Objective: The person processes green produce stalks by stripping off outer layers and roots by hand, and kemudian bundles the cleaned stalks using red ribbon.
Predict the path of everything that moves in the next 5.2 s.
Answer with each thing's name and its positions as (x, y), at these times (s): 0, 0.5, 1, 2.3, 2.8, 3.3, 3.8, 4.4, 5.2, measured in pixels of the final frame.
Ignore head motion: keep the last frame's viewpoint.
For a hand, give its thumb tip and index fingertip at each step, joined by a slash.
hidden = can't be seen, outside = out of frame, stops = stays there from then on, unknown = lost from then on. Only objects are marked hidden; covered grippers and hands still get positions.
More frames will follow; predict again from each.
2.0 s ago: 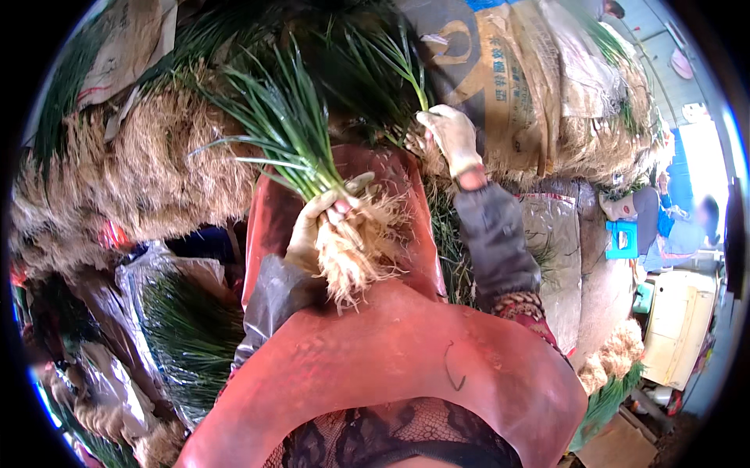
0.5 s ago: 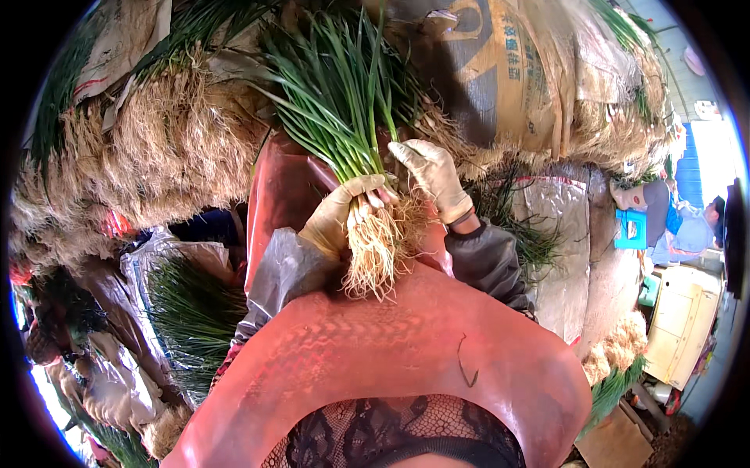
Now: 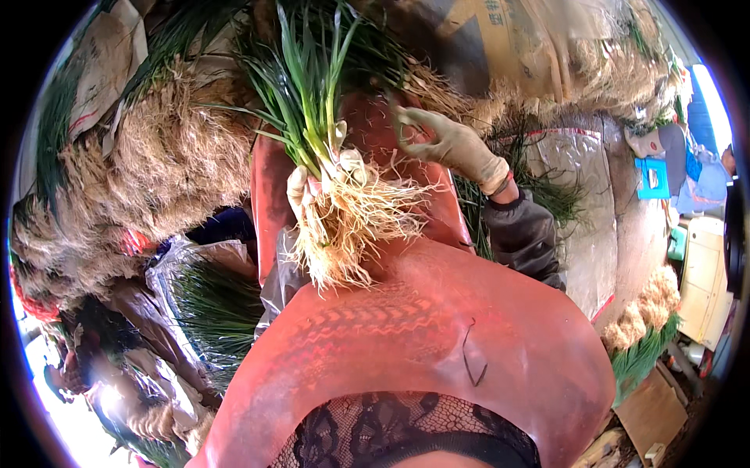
thick bunch of green onions: (326, 158) (306, 178) (206, 363) (152, 348) (152, 348) (152, 348) (152, 348) hidden hidden
red ribbon strip: hidden hidden hidden hidden (130, 242) (157, 283) (230, 309) (230, 294) (236, 291)
left hand: (328, 173)/(343, 186) (395, 200)/(408, 210) (315, 282)/(327, 260) (179, 323)/(179, 323) (146, 235)/(147, 237) (213, 290)/(212, 286) (261, 355)/(260, 354) (259, 352)/(244, 349) (400, 124)/(413, 132)
right hand: (404, 147)/(402, 125) (445, 152)/(438, 126) (277, 181)/(258, 163) (278, 257)/(269, 259) (284, 250)/(272, 260) (229, 258)/(188, 254) (228, 231)/(226, 231) (232, 228)/(211, 224) (391, 98)/(384, 98)

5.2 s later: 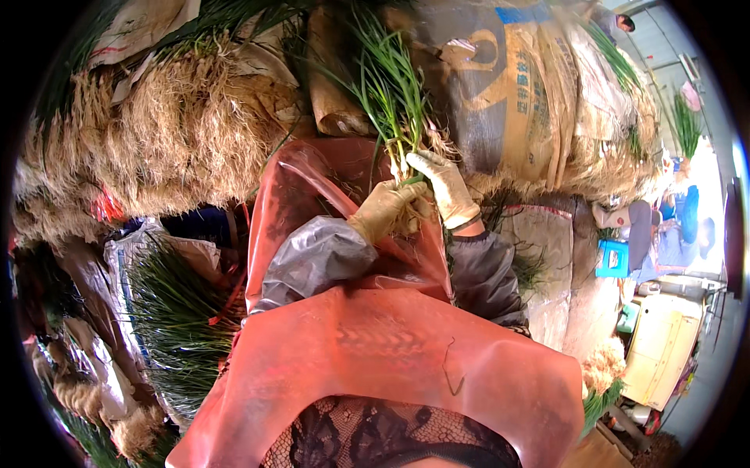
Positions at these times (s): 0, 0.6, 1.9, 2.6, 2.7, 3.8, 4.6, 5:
smaller bunch of green onions: (401, 146) (387, 169) (368, 175) (358, 173) (359, 173) (375, 154) (368, 168) (354, 181)
left hand: (423, 183)/(429, 192) (390, 194)/(409, 215) (389, 202)/(396, 198) (362, 186)/(384, 203) (360, 190)/(381, 207) (392, 163)/(406, 178) (367, 188)/(378, 209) (367, 197)/(383, 204)
right hand: (419, 157)/(410, 153) (404, 173)/(409, 133) (373, 176)/(373, 174) (379, 155)/(358, 159) (371, 153)/(349, 158) (400, 141)/(389, 141) (444, 220)/(449, 209) (376, 177)/(381, 141)

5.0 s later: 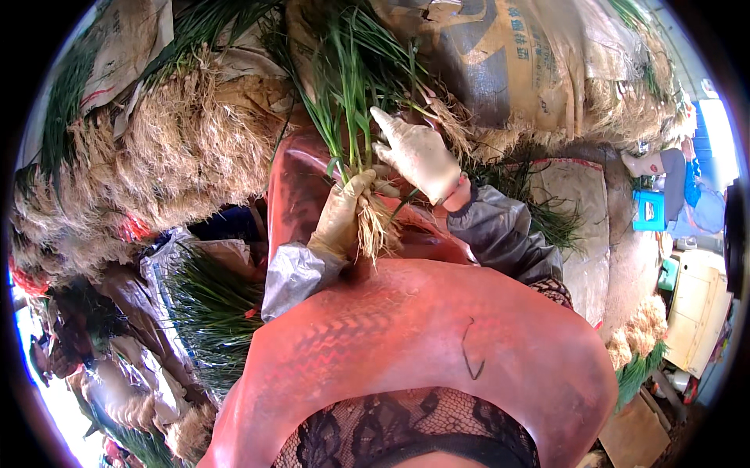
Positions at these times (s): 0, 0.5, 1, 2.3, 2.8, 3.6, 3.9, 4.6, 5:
smaller bunch of green onions: (354, 158) (332, 144) (351, 141) (350, 141) (349, 142) (337, 130) (361, 132) (365, 135) (376, 135)
left hand: (370, 172)/(388, 176) (353, 149)/(364, 172) (376, 141)/(393, 145) (322, 168)/(330, 170) (318, 179)/(328, 182) (366, 130)/(384, 131) (391, 133)/(408, 140) (396, 149)/(410, 157) (392, 173)/(387, 174)
right hand: (379, 149)/(376, 112) (460, 194)/(463, 190) (406, 113)/(394, 106) (369, 102)/(365, 109) (379, 98)/(374, 101) (439, 94)/(448, 88) (406, 118)/(406, 122) (441, 138)/(443, 131) (381, 156)/(372, 149)

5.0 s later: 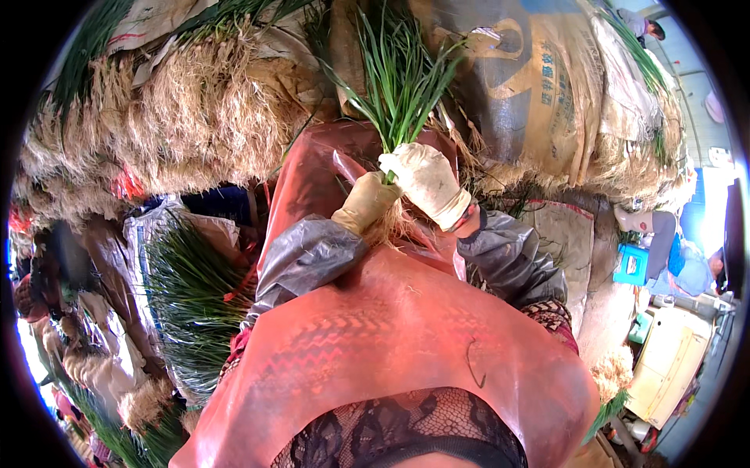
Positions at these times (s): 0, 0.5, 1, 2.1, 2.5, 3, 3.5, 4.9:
smaller bunch of green onions: (393, 146) (404, 157) (403, 150) (391, 150) (399, 148) (336, 92) (379, 146) (395, 160)
left hand: (399, 186)/(392, 186) (398, 185)/(384, 182) (384, 179)/(378, 175) (383, 175)/(370, 168) (379, 184)/(369, 178) (361, 112)/(372, 112) (406, 160)/(420, 167) (420, 177)/(424, 188)
right hand: (395, 167)/(388, 159) (428, 141)/(426, 131) (410, 163)/(409, 163) (481, 207)/(480, 201) (393, 155)/(399, 163) (450, 118)/(461, 112) (423, 135)/(427, 107) (444, 211)/(452, 211)

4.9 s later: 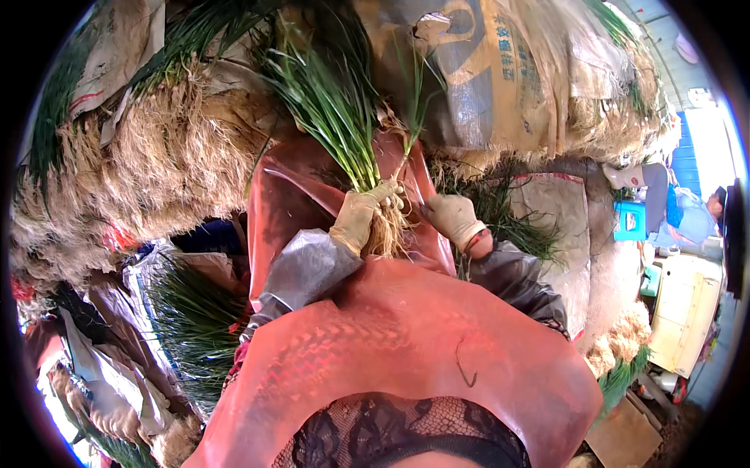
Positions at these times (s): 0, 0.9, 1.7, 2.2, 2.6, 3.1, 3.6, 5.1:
smaller bunch of green onions: (363, 170) (360, 174) (315, 165) (349, 161) (342, 168) (273, 121) (358, 165) (363, 182)
left hand: (390, 182)/(397, 192) (392, 193)/(393, 201) (349, 167)/(361, 170) (375, 168)/(390, 176) (354, 176)/(368, 189) (275, 135)/(310, 127) (379, 175)/(393, 175) (360, 191)/(378, 200)
right hand: (425, 209)/(433, 207) (394, 164)/(403, 163) (394, 95)/(383, 100) (429, 184)/(438, 187) (374, 183)/(374, 183) (381, 115)/(394, 109) (403, 155)/(390, 160) (402, 213)/(382, 193)

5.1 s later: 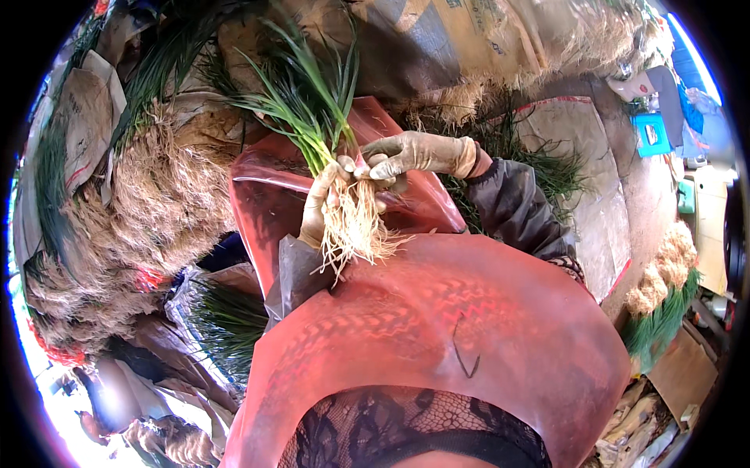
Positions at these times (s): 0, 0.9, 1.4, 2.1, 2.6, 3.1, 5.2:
smaller bunch of green onions: (328, 154) (318, 157) (324, 137) (262, 159) (236, 155) (234, 148) (285, 107)
brown and grey printed sack: (463, 35) (463, 35) (463, 35) (481, 12) (418, 6) (527, 146) hidden
left hand: (327, 164)/(348, 168) (308, 166)/(344, 147) (338, 192)/(322, 172) (295, 172)/(310, 164) (259, 167)/(263, 156) (258, 156)/(264, 142) (299, 110)/(319, 98)
right hand: (377, 173)/(357, 160) (476, 168)/(477, 153) (303, 157)/(301, 154) (416, 77)/(424, 79) (405, 70)/(411, 74) (620, 249)/(624, 244) (422, 71)/(413, 36)

